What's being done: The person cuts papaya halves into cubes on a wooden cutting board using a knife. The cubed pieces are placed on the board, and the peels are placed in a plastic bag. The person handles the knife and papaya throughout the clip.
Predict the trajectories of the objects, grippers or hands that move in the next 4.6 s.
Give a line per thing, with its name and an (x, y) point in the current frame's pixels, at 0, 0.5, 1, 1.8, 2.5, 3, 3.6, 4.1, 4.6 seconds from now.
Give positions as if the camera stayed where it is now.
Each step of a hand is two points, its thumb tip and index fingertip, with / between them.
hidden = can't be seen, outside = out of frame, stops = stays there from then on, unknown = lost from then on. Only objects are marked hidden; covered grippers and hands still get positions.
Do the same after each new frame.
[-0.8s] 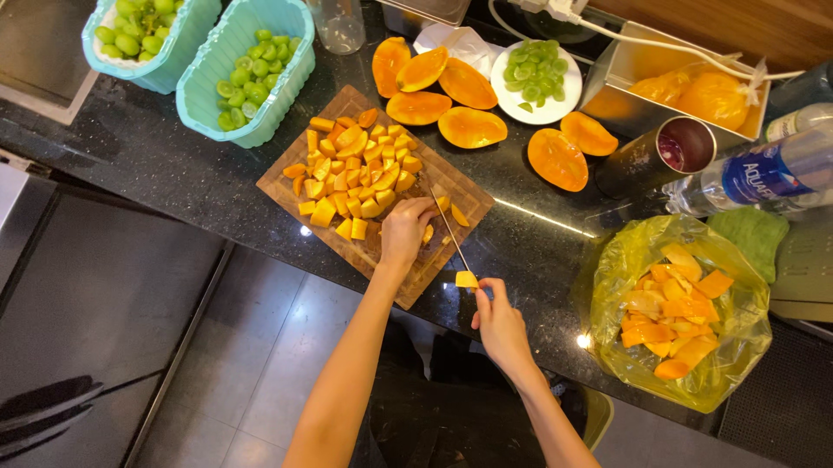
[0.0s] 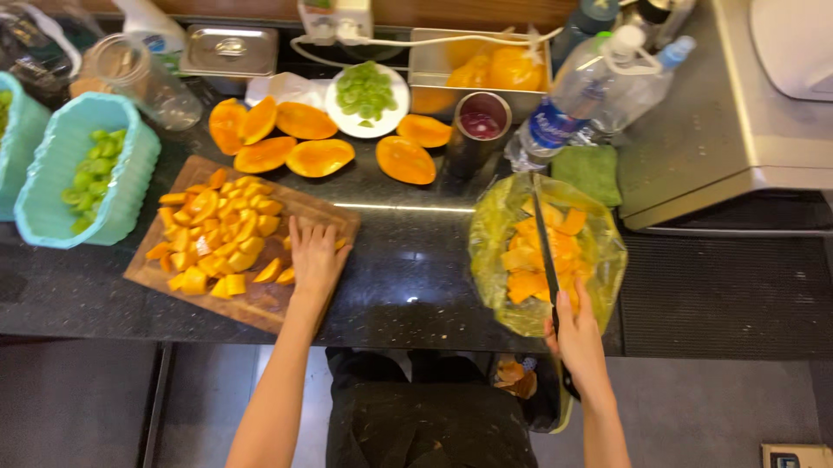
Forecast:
long knife with black handle: (551, 279) (638, 309) (601, 260) (307, 284) (321, 299) (271, 290) (197, 218) (199, 248) (202, 281)
small orange papaya piece: hidden hidden hidden hidden hidden hidden (141, 290) (266, 274) (249, 279)
left hand: (348, 246)/(334, 227) (346, 251)/(344, 241) (523, 199)/(508, 180) (13, 397)/(14, 382) (220, 223)/(213, 229) (154, 220)/(172, 215) (135, 267)/(141, 273) (247, 245)/(285, 247) (198, 265)/(252, 260)
right hand: (562, 294)/(576, 277) (634, 341)/(625, 323) (590, 307)/(591, 288) (292, 314)/(327, 292) (311, 320)/(342, 300) (265, 330)/(299, 305) (139, 271)/(148, 269) (246, 296)/(265, 259) (270, 327)/(260, 291)

